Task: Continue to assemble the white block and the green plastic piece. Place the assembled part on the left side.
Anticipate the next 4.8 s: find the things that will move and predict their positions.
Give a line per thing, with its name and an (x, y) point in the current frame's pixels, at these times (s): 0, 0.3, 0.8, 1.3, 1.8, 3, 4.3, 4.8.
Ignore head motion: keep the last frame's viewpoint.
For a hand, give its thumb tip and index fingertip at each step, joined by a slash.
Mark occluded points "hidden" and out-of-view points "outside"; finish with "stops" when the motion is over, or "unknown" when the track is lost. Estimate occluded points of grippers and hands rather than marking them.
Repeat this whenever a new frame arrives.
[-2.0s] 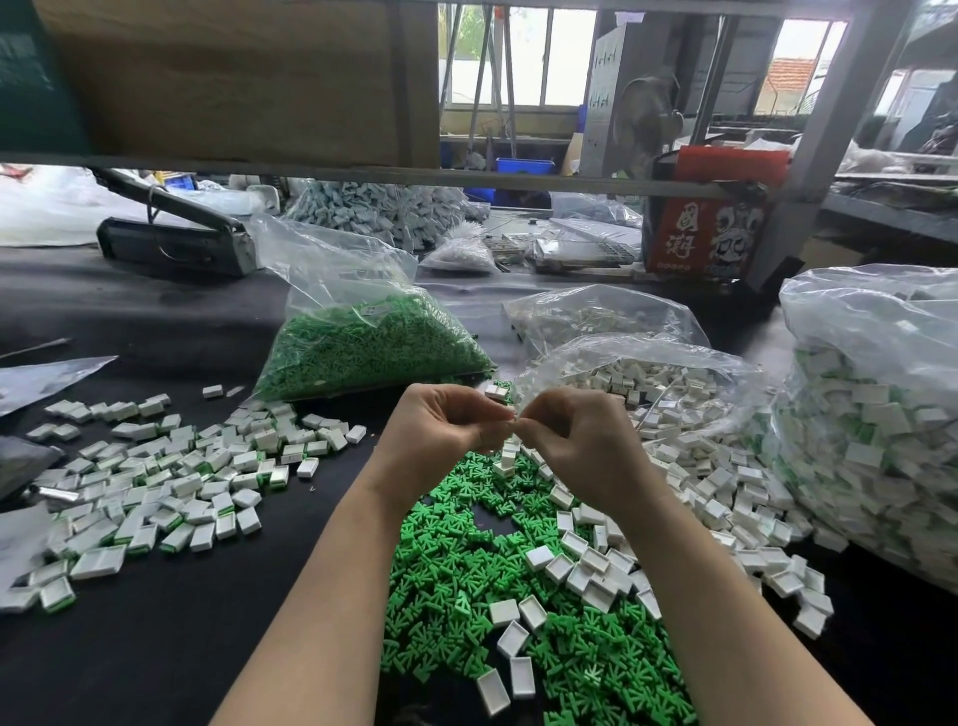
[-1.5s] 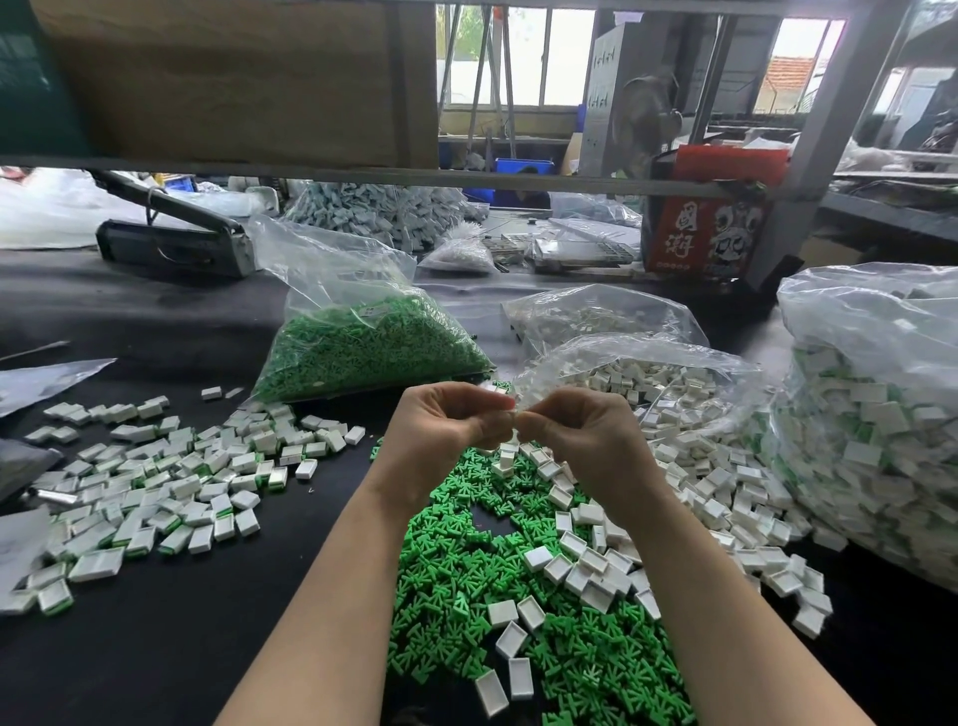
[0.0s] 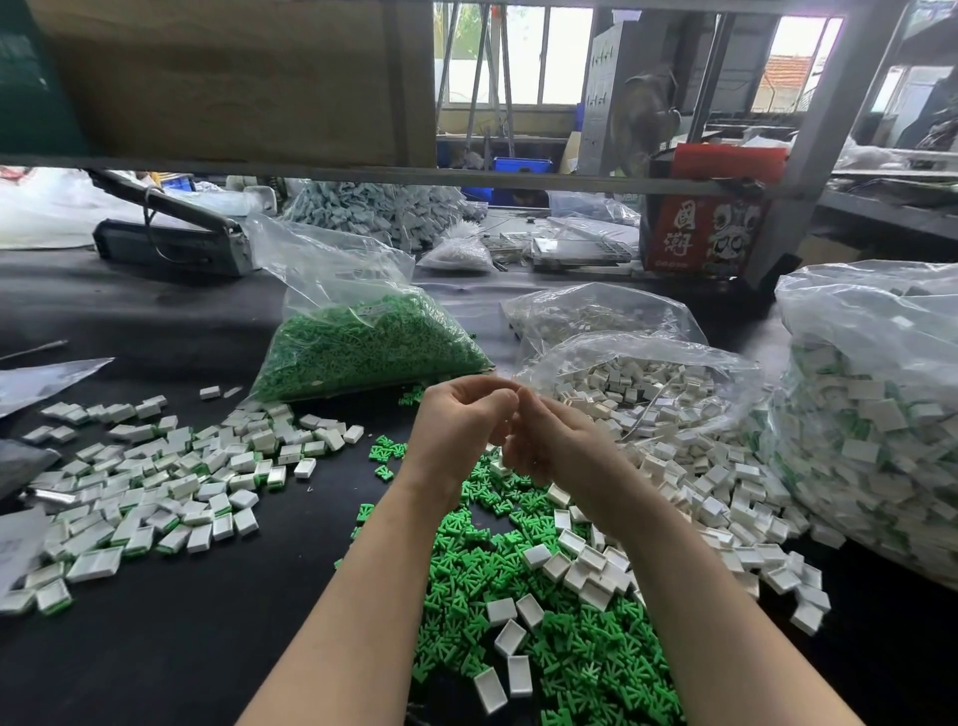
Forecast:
left hand: (515, 403)/(535, 401) (517, 407)/(534, 410) (519, 408)/(534, 417) (517, 409)/(525, 417) (517, 409)/(525, 419) (299, 451)/(302, 444) (469, 412)/(468, 399) (485, 411)/(484, 389)
right hand: (516, 390)/(493, 424) (512, 394)/(495, 431) (515, 396)/(493, 424) (510, 400)/(487, 425) (511, 399)/(488, 428) (528, 448)/(529, 447) (452, 513)/(452, 482) (498, 442)/(492, 444)

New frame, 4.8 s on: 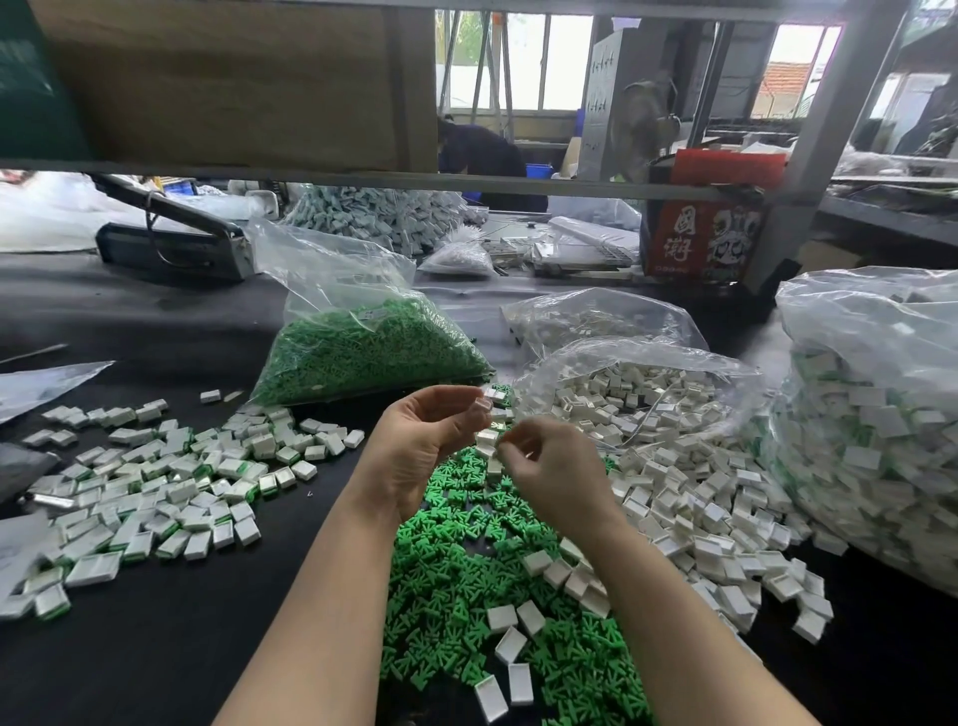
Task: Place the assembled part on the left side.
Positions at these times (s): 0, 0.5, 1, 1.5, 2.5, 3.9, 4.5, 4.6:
small white block: (484, 401) (497, 397) (507, 399) (504, 397) (512, 417) (516, 413) (516, 415) (517, 408)
left hand: (487, 417)/(485, 394) (499, 408)/(498, 384) (509, 410)/(512, 392) (505, 407)/(508, 391) (515, 425)/(509, 415) (520, 415)/(514, 406) stops
right hand: (499, 448)/(493, 450) (524, 398)/(526, 391) (524, 396)/(529, 387) (511, 401)/(517, 395) (520, 416)/(531, 451) (514, 426)/(515, 436) (515, 423)/(520, 437) (518, 410)/(520, 434)

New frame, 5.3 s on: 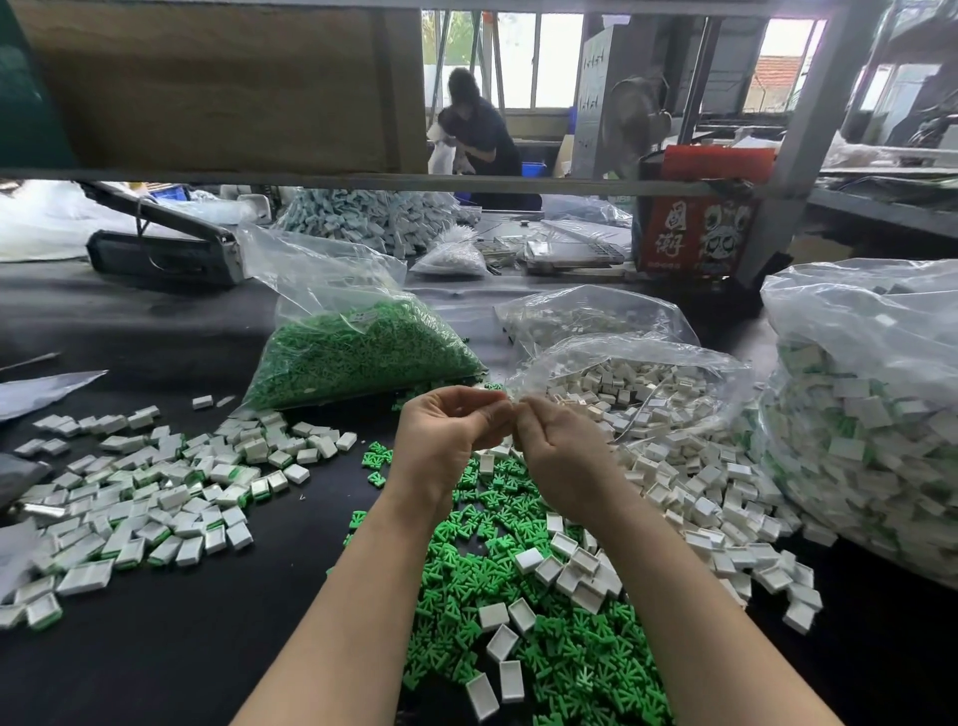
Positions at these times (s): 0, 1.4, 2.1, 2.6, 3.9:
left hand: (513, 410)/(509, 399) (505, 398)/(516, 396) (507, 402)/(513, 403) (512, 404)/(502, 414) (517, 396)/(525, 388)
right hand: (513, 406)/(514, 440) (517, 384)/(477, 422) (503, 396)/(474, 435) (505, 392)/(489, 442) (526, 386)/(507, 424)

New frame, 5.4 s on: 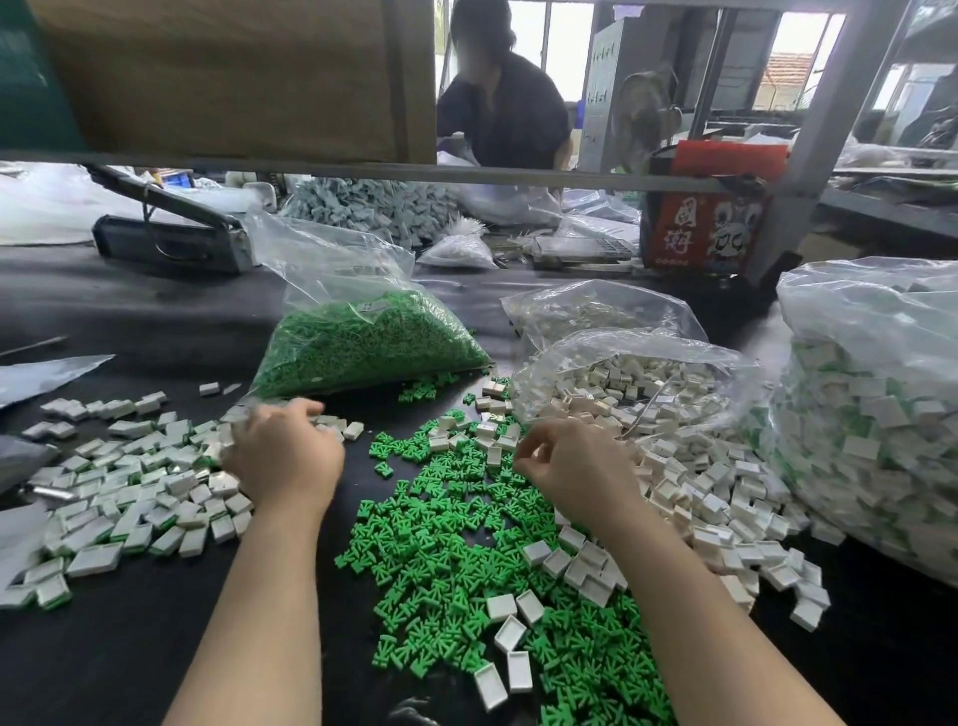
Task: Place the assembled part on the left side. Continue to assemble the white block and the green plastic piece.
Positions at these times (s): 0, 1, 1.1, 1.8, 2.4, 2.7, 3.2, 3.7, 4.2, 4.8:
small white block: hidden (510, 408) (507, 395) (502, 382) (516, 391) (523, 391) (525, 388) (522, 384) (522, 393) (519, 409)
small green plastic piece: hidden hidden (523, 404) (536, 381) (530, 386) (535, 384) (533, 382) (528, 378) (528, 389) hidden
left hand: (315, 432)/(314, 410) (505, 408)/(506, 396) (503, 395)/(503, 384) (495, 392)/(498, 379) (508, 396)/(522, 390) (514, 403)/(524, 384) (528, 401)/(531, 385) (523, 395)/(523, 383) (519, 401)/(521, 384) (517, 413)/(522, 400)
right hand: (512, 454)/(512, 455) (525, 416)/(522, 412) (525, 408)/(523, 396) (542, 381)/(536, 376) (535, 391)/(538, 387) (540, 387)/(541, 373) (540, 382)/(545, 369) (530, 386)/(533, 374) (526, 395)/(524, 421) (520, 414)/(525, 442)

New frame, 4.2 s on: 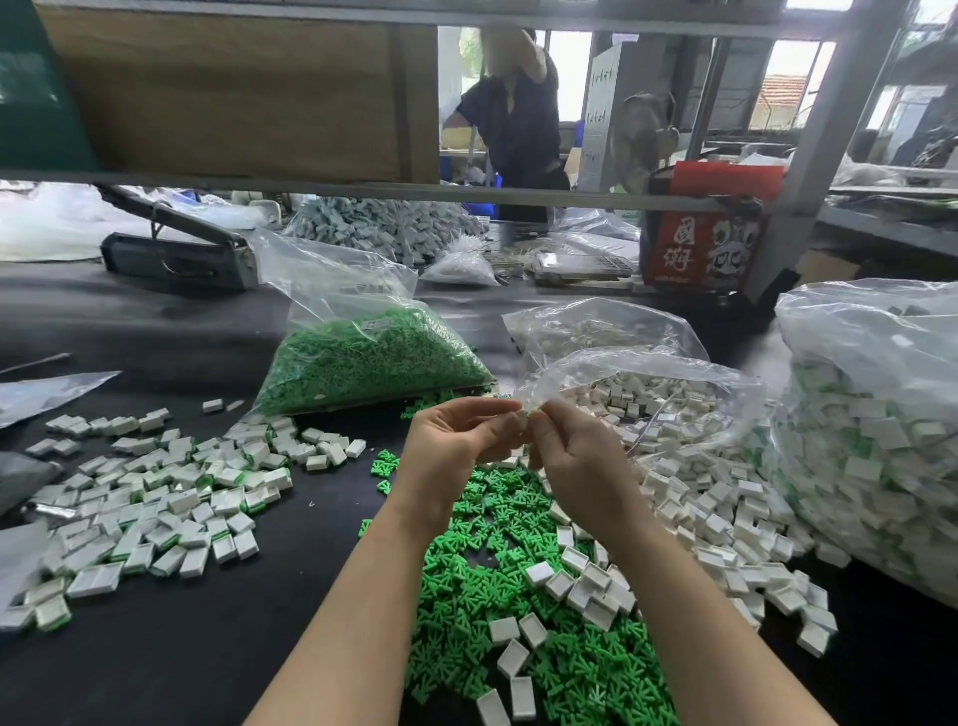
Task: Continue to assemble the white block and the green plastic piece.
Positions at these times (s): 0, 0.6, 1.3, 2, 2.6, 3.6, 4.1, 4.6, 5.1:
left hand: (522, 421)/(524, 404) (521, 433)/(525, 419) (520, 428)/(522, 421) (534, 423)/(533, 411) (533, 399)/(534, 397) (529, 411)/(540, 418) (521, 412)/(520, 423) stops
right hand: (529, 415)/(527, 441) (524, 433)/(528, 462) (524, 430)/(527, 449) (532, 432)/(530, 439) (548, 393)/(507, 426) (525, 392)/(489, 437) (519, 410)/(494, 445) stops

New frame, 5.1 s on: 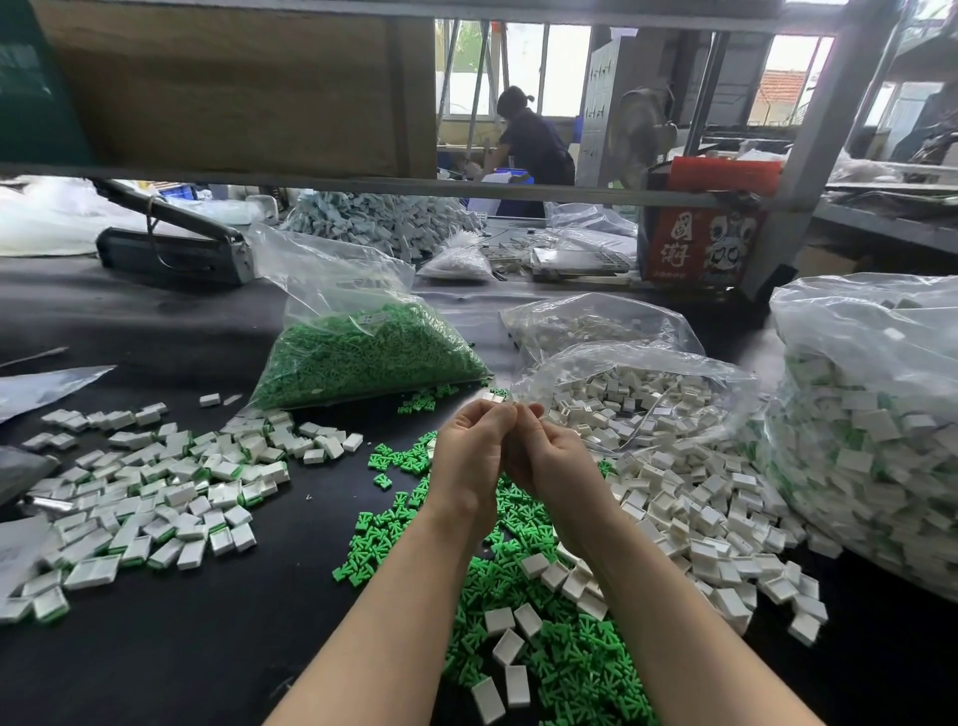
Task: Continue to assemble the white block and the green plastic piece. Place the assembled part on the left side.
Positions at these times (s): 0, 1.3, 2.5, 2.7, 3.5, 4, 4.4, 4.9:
small white block: hidden hidden (438, 453) (439, 453) (499, 392) (505, 392) (516, 394) (518, 393)
left hand: (518, 411)/(519, 418) (533, 403)/(549, 397) (360, 431)/(365, 418) (443, 446)/(439, 429) (508, 406)/(501, 381) (513, 407)/(508, 388) (520, 406)/(517, 389) (521, 406)/(520, 388)
right hand: (511, 404)/(489, 440) (555, 380)/(535, 431) (503, 483)/(514, 468) (506, 484)/(513, 468) (527, 403)/(533, 392) (527, 399)/(530, 390) (526, 407)/(519, 379) (538, 391)/(538, 380)

